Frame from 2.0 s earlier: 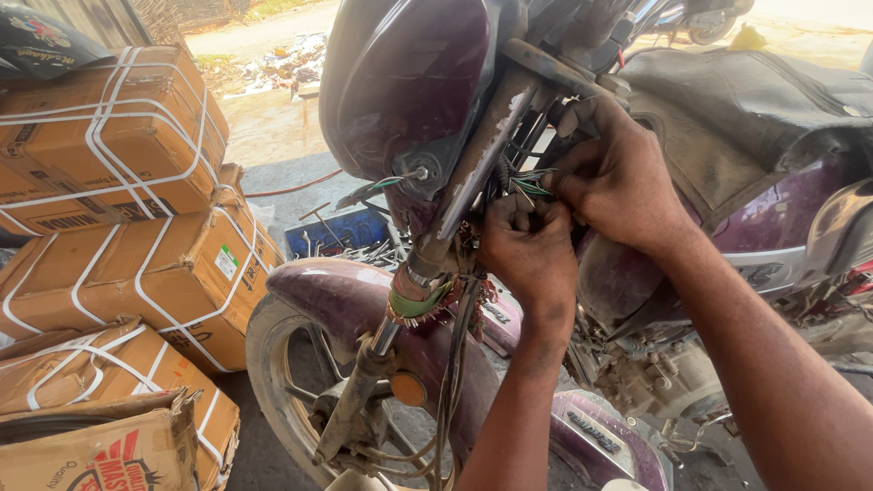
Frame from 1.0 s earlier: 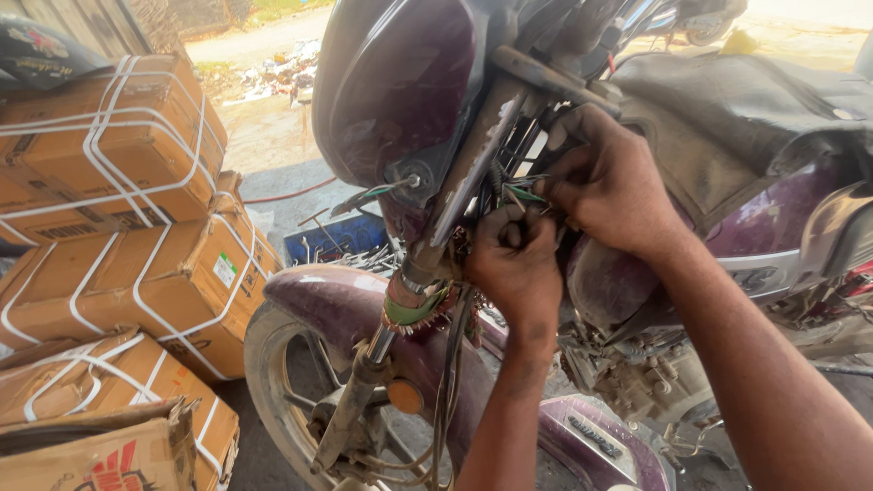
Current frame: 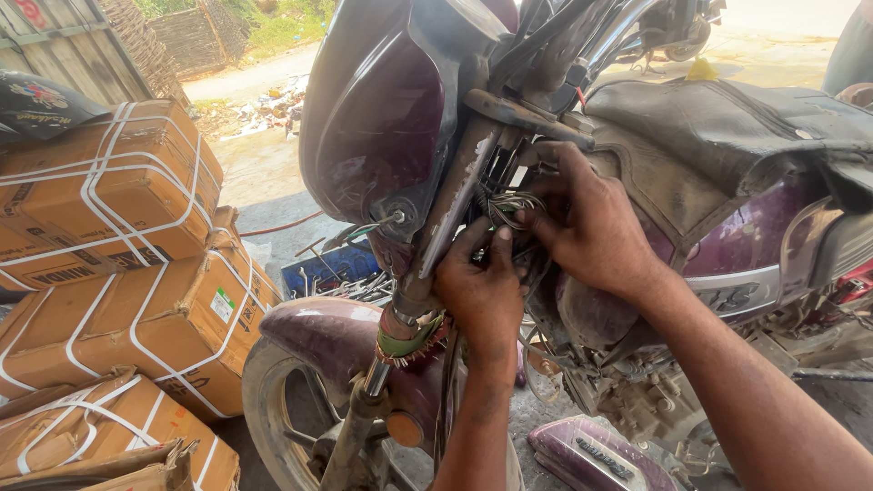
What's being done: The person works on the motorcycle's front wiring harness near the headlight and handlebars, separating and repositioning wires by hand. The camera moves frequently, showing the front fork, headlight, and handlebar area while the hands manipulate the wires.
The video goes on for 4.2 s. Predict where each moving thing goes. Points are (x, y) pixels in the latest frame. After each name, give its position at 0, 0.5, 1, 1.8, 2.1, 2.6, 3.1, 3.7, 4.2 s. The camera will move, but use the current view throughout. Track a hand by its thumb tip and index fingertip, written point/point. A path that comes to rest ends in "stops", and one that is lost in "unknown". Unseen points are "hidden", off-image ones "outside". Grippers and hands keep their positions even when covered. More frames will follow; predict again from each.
left hand: (505, 230)/(494, 219) (505, 231)/(494, 217) (498, 231)/(492, 223) (498, 233)/(495, 225) (501, 234)/(498, 228) (497, 225)/(502, 229) (499, 229)/(506, 237) (499, 233)/(504, 233) (493, 233)/(496, 228)
right hand: (529, 216)/(535, 155) (539, 233)/(521, 218) (526, 230)/(524, 213) (519, 230)/(518, 217) (524, 220)/(530, 210) (523, 225)/(531, 219) (524, 223)/(528, 215) (522, 241)/(532, 230) (532, 234)/(530, 225)

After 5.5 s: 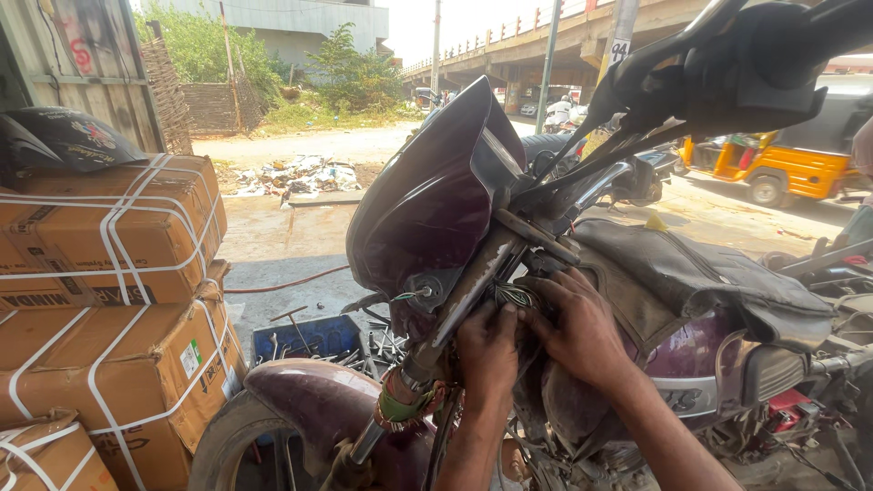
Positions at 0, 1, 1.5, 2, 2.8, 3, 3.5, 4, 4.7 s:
left hand: (511, 306)/(523, 307) (510, 308)/(516, 298) (516, 305)/(519, 294) (523, 301)/(527, 292) (505, 285)/(518, 287) (506, 284)/(518, 289) (509, 286)/(517, 280) stops
right hand: (524, 315)/(527, 280) (532, 308)/(537, 279) (548, 301)/(559, 265) (524, 304)/(529, 282) (536, 324)/(519, 285) (535, 318)/(529, 290) (532, 294)/(539, 270) (529, 290)/(525, 270) (531, 283)/(527, 276)

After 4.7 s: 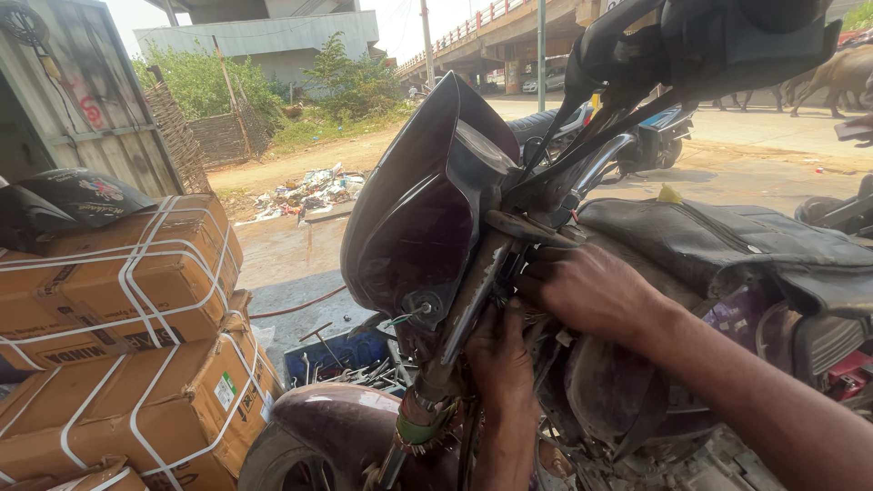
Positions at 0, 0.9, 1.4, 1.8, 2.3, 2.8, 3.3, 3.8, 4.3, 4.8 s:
left hand: (513, 303)/(521, 294) (514, 303)/(515, 294) (513, 302)/(511, 290) (507, 304)/(511, 288) (508, 302)/(518, 290) (484, 304)/(495, 288) (479, 302)/(494, 288) (495, 294)/(499, 283) (494, 293)/(504, 286) (481, 305)/(499, 293)
right hand: (537, 296)/(532, 289) (530, 293)/(530, 289) (521, 300)/(528, 291) (524, 313)/(520, 289) (524, 317)/(519, 296) (525, 293)/(535, 275) (524, 294)/(543, 277) (526, 298)/(540, 282) (519, 355)/(512, 309) (515, 337)/(503, 312)

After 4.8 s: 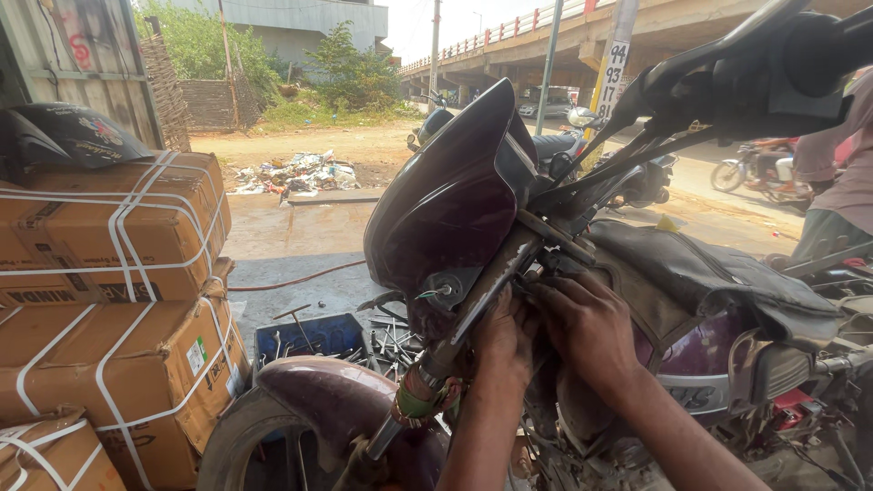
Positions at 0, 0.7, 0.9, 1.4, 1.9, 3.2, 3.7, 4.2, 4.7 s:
multicolored wiring harness bundle: (522, 284) (521, 292) (527, 295) (528, 298) (534, 300) (544, 295) (548, 293) (556, 300) (561, 305)
left hand: (500, 282)/(517, 275) (503, 288)/(517, 277) (513, 285)/(520, 279) (512, 285)/(522, 278) (510, 284)/(519, 279) (522, 292)/(507, 281) (537, 294)/(532, 276) (541, 289)/(538, 281) (543, 296)/(540, 285)
right hand: (540, 309)/(533, 284) (534, 316)/(527, 288) (545, 301)/(537, 285) (559, 323)/(530, 297) (561, 322)/(554, 301) (572, 306)/(569, 290) (574, 306)/(576, 292) (575, 311)/(573, 288) (587, 316)/(582, 288)

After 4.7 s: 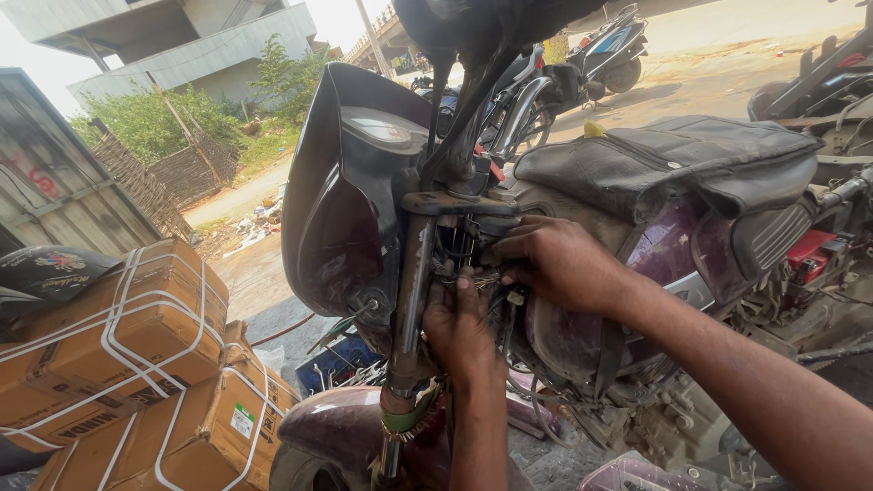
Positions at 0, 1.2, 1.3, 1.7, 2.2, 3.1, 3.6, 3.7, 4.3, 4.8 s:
multicolored wiring harness bundle: (483, 280) (469, 280) (467, 281) (470, 278) (493, 275) (496, 274) (481, 284) (476, 287) (468, 290) (494, 284)
left hand: (464, 278)/(462, 265) (482, 288)/(463, 266) (482, 287)/(463, 267) (483, 286)/(464, 265) (487, 280)/(480, 268) (484, 293)/(475, 283) (477, 279)/(468, 276) (471, 280)/(465, 279) (462, 283)/(453, 284) (483, 271)/(473, 278)
right hand: (507, 283)/(492, 258) (508, 284)/(490, 265) (507, 284)/(488, 266) (504, 287)/(494, 262) (506, 283)/(500, 261) (516, 278)/(516, 269) (496, 283)/(495, 272) (491, 286)/(489, 274) (480, 294)/(485, 281) (511, 297)/(506, 275)

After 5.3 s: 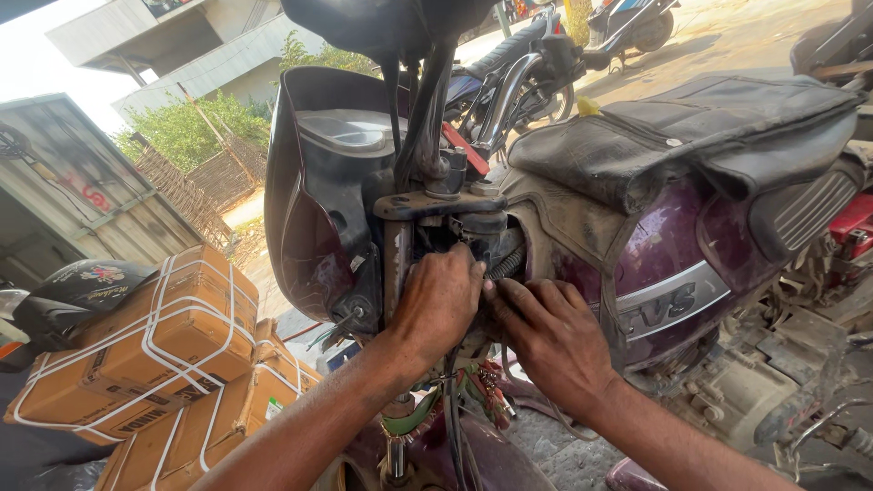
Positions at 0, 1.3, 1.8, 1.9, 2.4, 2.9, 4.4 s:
multicolored wiring harness bundle: (492, 277) hidden hidden hidden hidden (514, 285) (506, 292)

